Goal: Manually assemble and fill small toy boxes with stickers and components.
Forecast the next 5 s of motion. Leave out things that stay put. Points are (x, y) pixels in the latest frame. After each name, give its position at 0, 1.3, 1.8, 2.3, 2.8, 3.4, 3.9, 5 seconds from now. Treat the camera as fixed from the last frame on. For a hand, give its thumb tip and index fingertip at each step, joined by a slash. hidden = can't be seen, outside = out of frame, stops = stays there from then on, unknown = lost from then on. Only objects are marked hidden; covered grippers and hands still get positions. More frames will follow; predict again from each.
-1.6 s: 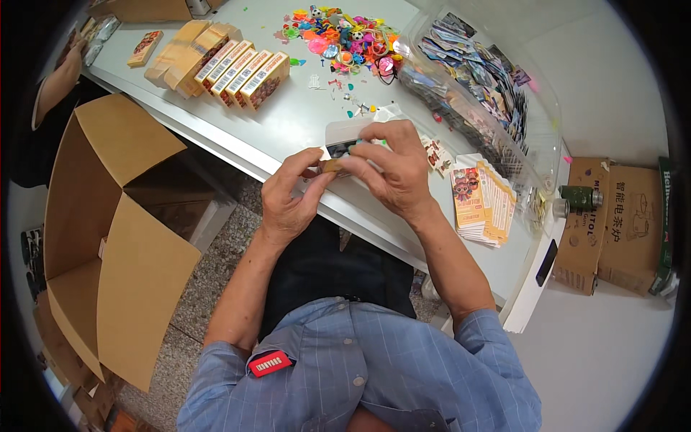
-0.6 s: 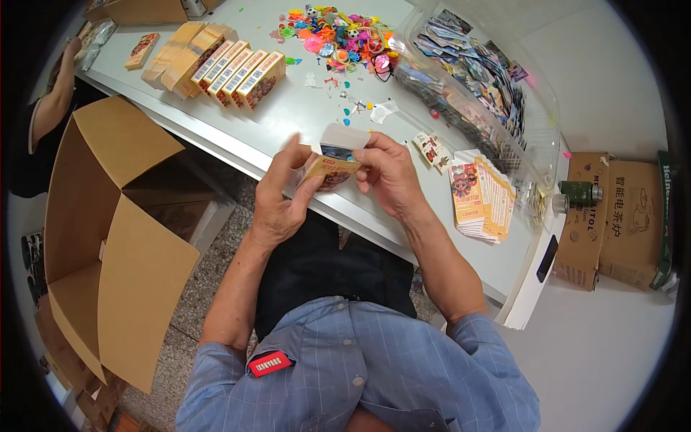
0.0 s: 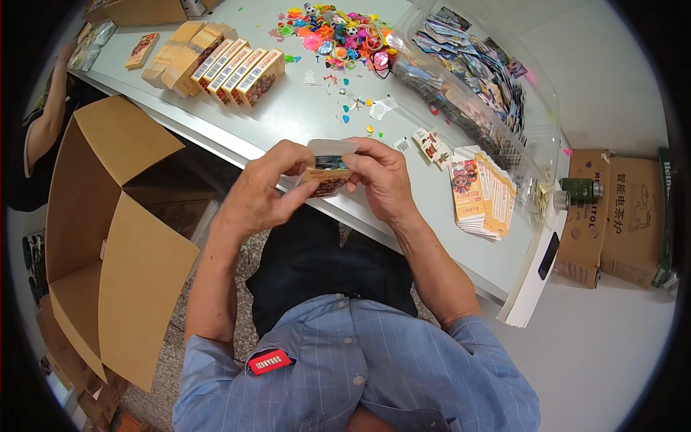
orange printed toy box: (328, 175) (332, 178) (332, 175) (289, 100) (266, 88) stops
orange printed toy box: (466, 187) (466, 187) (466, 187) (466, 187) (466, 187) (479, 183) (497, 191) (368, 208)
left hand: (311, 184)/(314, 158) (327, 156)/(335, 148) (325, 164)/(334, 153) (279, 124)/(270, 115) (253, 140)/(242, 123) (345, 183)/(344, 170) (367, 205)/(368, 192) (364, 187)/(369, 166)
right hand: (349, 158)/(339, 146) (356, 168)/(351, 156) (349, 183)/(348, 164) (318, 128)/(328, 102) (291, 161)/(303, 122) (472, 194)/(504, 181) (512, 201)/(510, 199) (524, 174)/(532, 158)

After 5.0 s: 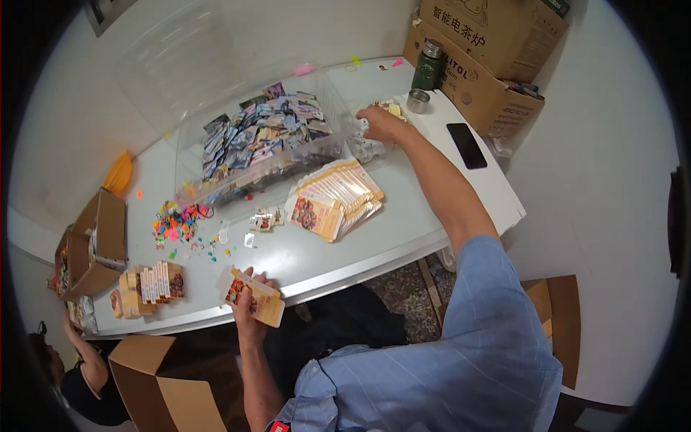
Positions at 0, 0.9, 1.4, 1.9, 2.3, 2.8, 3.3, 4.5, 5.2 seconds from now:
orange printed toy box: (254, 297) (251, 302) (250, 302) (251, 302) (251, 303) (247, 311) (242, 311) (234, 311) (229, 312)
bunch of small white sachets: (365, 140) (361, 145) (361, 132) (366, 116) (382, 96) (300, 168) (242, 240) (246, 238) (251, 246)
left hand: (243, 289)/(249, 269) (238, 299)/(246, 279) (240, 297)/(247, 278) (242, 296)/(248, 277) (245, 297)/(249, 277) (252, 305)/(249, 282) (245, 302)/(243, 284) (233, 302)/(234, 283) (229, 303)/(230, 285)
right hand: (365, 133)/(356, 115) (356, 137)/(347, 134) (359, 118)/(352, 116) (374, 106)/(377, 110) (393, 93)/(394, 94) (305, 161)/(309, 160) (246, 237)/(251, 229) (267, 269)/(261, 239) (269, 282)/(260, 249)

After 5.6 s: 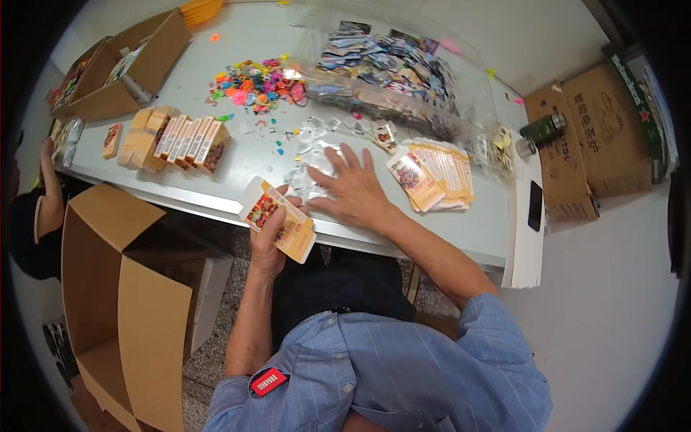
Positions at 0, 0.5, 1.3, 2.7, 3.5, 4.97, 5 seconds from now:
orange printed toy box: (278, 220) (290, 211) (280, 179) (312, 283) (323, 302) (313, 271) (314, 270)
bunch of small white sachets: (318, 162) (319, 160) (335, 153) stops
left hand: (281, 210)/(284, 188) (305, 209)/(299, 178) (291, 164)/(288, 153) (304, 283)/(285, 260) (310, 296)/(309, 285) (316, 318)/(309, 307) (316, 317)/(305, 303)
right hand: (312, 203)/(313, 168) (330, 207)/(341, 155) (338, 191)/(352, 147) (315, 273)/(314, 255) (331, 287)/(329, 283) (345, 287)/(341, 246) (345, 289)/(346, 239)

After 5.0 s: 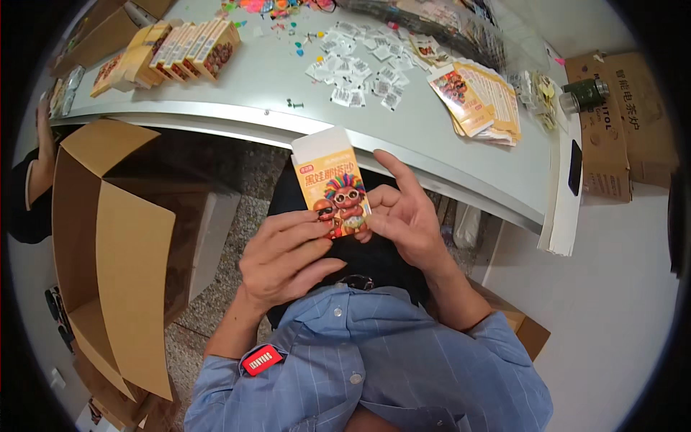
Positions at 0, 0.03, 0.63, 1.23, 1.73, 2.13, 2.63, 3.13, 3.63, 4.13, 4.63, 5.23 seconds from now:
orange printed toy box: (333, 191) (334, 188) (344, 125) (366, 117) (366, 116) (364, 108) (374, 121) (367, 102) (348, 106) (361, 103) (371, 108) (313, 87)
bluish picture card: hidden hidden hidden hidden outside outside (384, 82) (367, 89) (349, 93) hidden hidden hidden
small cartoon sticker: hidden hidden hidden hidden hidden hidden hidden (454, 64) (454, 61) (464, 60) (381, 95) hidden
left hand: (331, 255)/(323, 238) (331, 254)/(318, 232) (334, 142)/(327, 111) (356, 134)/(350, 104) (356, 133)/(349, 103) (352, 120)/(345, 92) (360, 132)/(357, 107) (354, 114)/(349, 95) (338, 119)/(333, 103) (348, 115)/(344, 98) (357, 122)/(353, 104) (306, 98)/(300, 84)
right hand: (373, 215)/(371, 164) (373, 216)/(377, 155) (376, 154)/(374, 114) outside outside outside (403, 89)/(394, 59) (456, 108)/(473, 84) (441, 64)/(458, 52) (467, 64)/(466, 64) (414, 80)/(414, 75) (397, 115)/(408, 100)

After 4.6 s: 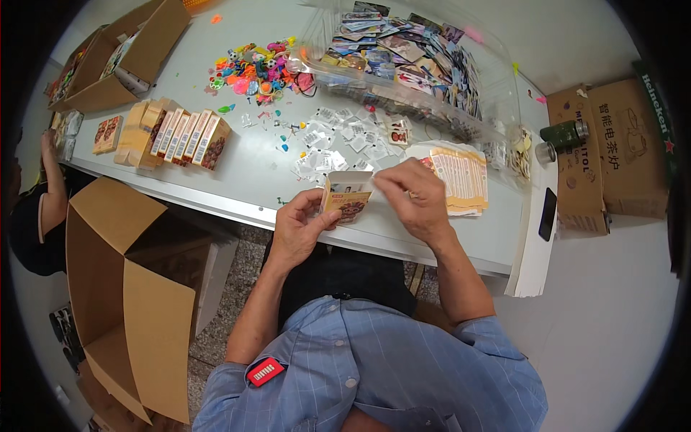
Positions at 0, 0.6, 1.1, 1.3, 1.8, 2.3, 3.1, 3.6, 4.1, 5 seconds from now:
orange printed toy box: (347, 199) (296, 183) (302, 182) (325, 184) (326, 197) (266, 175) (264, 173) (270, 175) (259, 175) (271, 173)
small white sachet: hidden (376, 190) (376, 193) (391, 179) hidden hidden hidden hidden hidden hidden
pink plastic toy: hidden hidden hidden hidden hidden hidden (286, 120) (289, 117) (293, 115) (298, 129)
left hand: (334, 213)/(331, 194) (291, 195)/(285, 178) (296, 195)/(289, 177) (317, 203)/(310, 181) (323, 215)/(317, 194) (264, 194)/(255, 177) (262, 190)/(254, 174) (264, 192)/(258, 175) (254, 189)/(247, 174) (266, 188)/(260, 174)
right hand: (380, 183)/(380, 178) (370, 198)/(381, 182) (377, 199)/(379, 194) (387, 189)/(388, 183) (347, 202)/(338, 187) (266, 87)/(278, 75) (284, 92)/(285, 88) (265, 141)/(261, 133) (290, 120)/(297, 107) (285, 108)/(282, 105)

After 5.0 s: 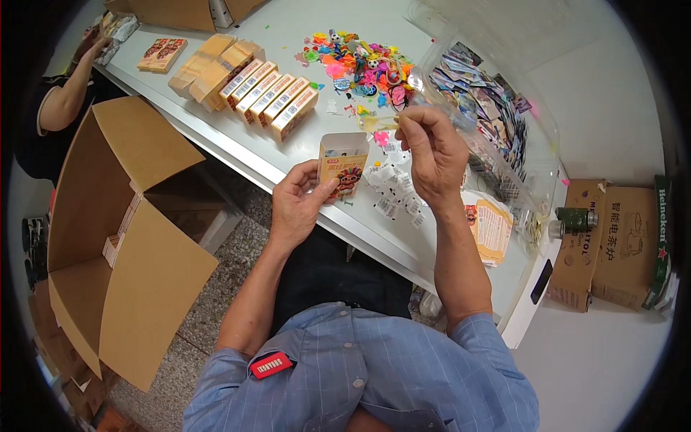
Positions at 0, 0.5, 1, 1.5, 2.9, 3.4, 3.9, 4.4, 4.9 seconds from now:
orange printed toy box: (342, 168) (359, 177) (394, 214) (389, 219) (385, 221) (386, 224) (385, 222) (383, 222) (353, 169)
translucent yellow plastic toy: (378, 123) (372, 166) (393, 211) hidden hidden hidden hidden hidden hidden
left hand: (334, 182)/(329, 164) (347, 197)/(343, 173) (377, 228)/(375, 207) (375, 215)/(381, 195) (380, 205)/(386, 199) (383, 209)/(391, 201) (386, 204)/(391, 199) (378, 213)/(387, 206) (337, 188)/(329, 169)
right hand: (406, 121)/(400, 115) (386, 160)/(382, 148) (424, 208)/(415, 201) (407, 211)/(401, 201) (401, 225)/(406, 211) (406, 218)/(405, 206) (407, 214)/(404, 205) (395, 233)/(399, 216) (391, 191)/(389, 173)

